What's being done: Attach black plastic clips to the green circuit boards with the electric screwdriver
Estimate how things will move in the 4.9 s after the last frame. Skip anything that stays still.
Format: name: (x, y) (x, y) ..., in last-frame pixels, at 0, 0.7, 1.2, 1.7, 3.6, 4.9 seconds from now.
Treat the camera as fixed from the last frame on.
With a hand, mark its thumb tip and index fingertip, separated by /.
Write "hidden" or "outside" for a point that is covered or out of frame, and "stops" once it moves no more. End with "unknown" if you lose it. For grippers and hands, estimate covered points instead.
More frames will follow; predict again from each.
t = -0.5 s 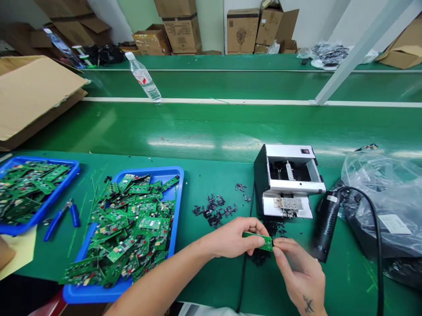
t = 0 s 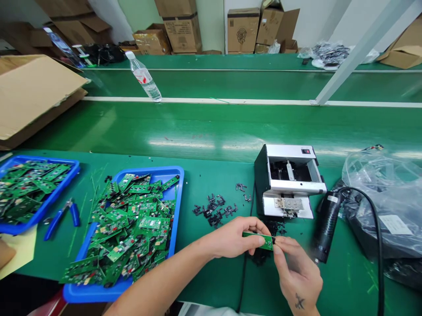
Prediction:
black electric screwdriver: (326, 226) (326, 226) (326, 226) (326, 226) (389, 217) (398, 231)
green circuit board: (259, 241) (258, 241) (258, 239) (262, 219) (256, 213) (256, 214)
left hand: (267, 242)/(270, 241) (263, 243)/(267, 244) (265, 241)/(266, 240) (261, 215)/(260, 215) (266, 207)/(258, 210) (265, 208)/(258, 211)
right hand: (275, 247)/(275, 247) (274, 249)/(271, 250) (274, 247)/(272, 246) (328, 229)/(335, 223) unknown

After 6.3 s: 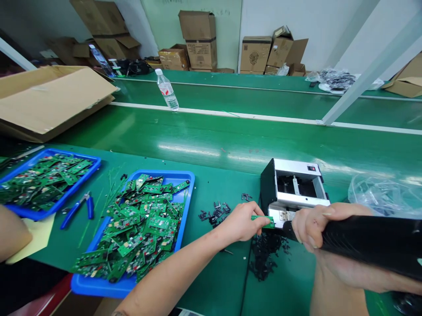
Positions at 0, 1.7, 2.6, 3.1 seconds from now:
black electric screwdriver: (366, 241) hidden (332, 239) (332, 239)
green circuit board: (263, 221) (248, 153) stops
green circuit board: hidden hidden (220, 193) (229, 222)
left hand: (271, 220)/(264, 223) (179, 191)/(178, 187) (224, 194)/(225, 195) (236, 224)/(233, 219)

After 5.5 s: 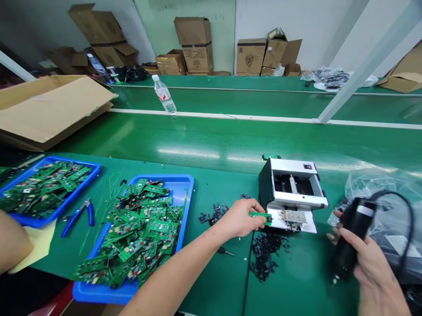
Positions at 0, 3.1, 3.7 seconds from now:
black electric screwdriver: (352, 239) hidden (352, 208)
green circuit board: (260, 217) (269, 221) (269, 221)
left hand: (266, 220)/(264, 218) (270, 226)/(266, 235) (269, 225)/(266, 232)

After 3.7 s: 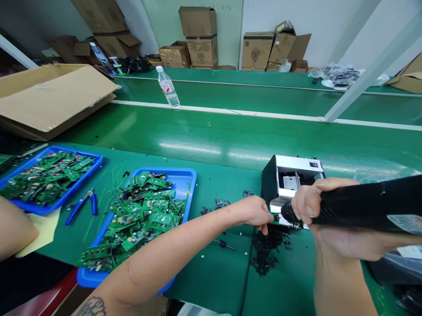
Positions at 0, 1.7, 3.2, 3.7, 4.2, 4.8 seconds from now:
black electric screwdriver: (363, 207) (388, 240) (355, 247) (330, 245) (331, 242) (331, 242)
green circuit board: (271, 218) (272, 218) (249, 226) (243, 225) (245, 215) (252, 236)
left hand: (271, 222)/(268, 229) (270, 222)/(268, 229) (252, 228)/(249, 223) (253, 220)/(250, 221) (256, 221)/(251, 222) (263, 237)/(254, 237)
right hand: outside/(316, 197) outside/(367, 220) (361, 229)/(350, 229) (331, 227)/(338, 227) (270, 250)/(267, 244) (268, 249)/(264, 242)

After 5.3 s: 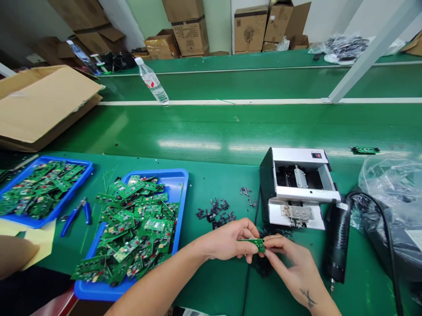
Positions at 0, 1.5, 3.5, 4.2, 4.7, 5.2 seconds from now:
black electric screwdriver: (338, 242) (338, 242) outside hidden hidden (398, 238)
green circuit board: (253, 244) (255, 241) (263, 217) stops
left hand: (265, 251)/(257, 239) (268, 245)/(260, 239) (271, 219)/(264, 216) stops

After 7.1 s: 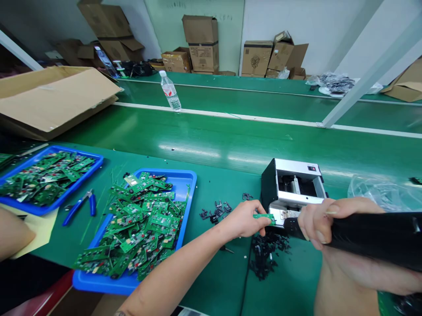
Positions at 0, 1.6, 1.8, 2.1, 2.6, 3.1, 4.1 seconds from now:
black electric screwdriver: hidden (350, 237) (333, 235) stops
green circuit board: (264, 219) (237, 154) stops
green circuit board: hidden hidden hidden hidden hidden (167, 189) (235, 243)
small black plastic clip: hidden hidden hidden hidden hidden (226, 209) (244, 245)
left hand: (271, 222)/(265, 220) (231, 167)/(228, 149) (211, 175)/(215, 165) (160, 197)/(163, 193) (158, 196)/(162, 195) (162, 190)/(165, 189) (235, 239)/(237, 241)
right hand: (361, 242)/(337, 212) (351, 222)/(340, 225) (335, 223)/(334, 231) unknown

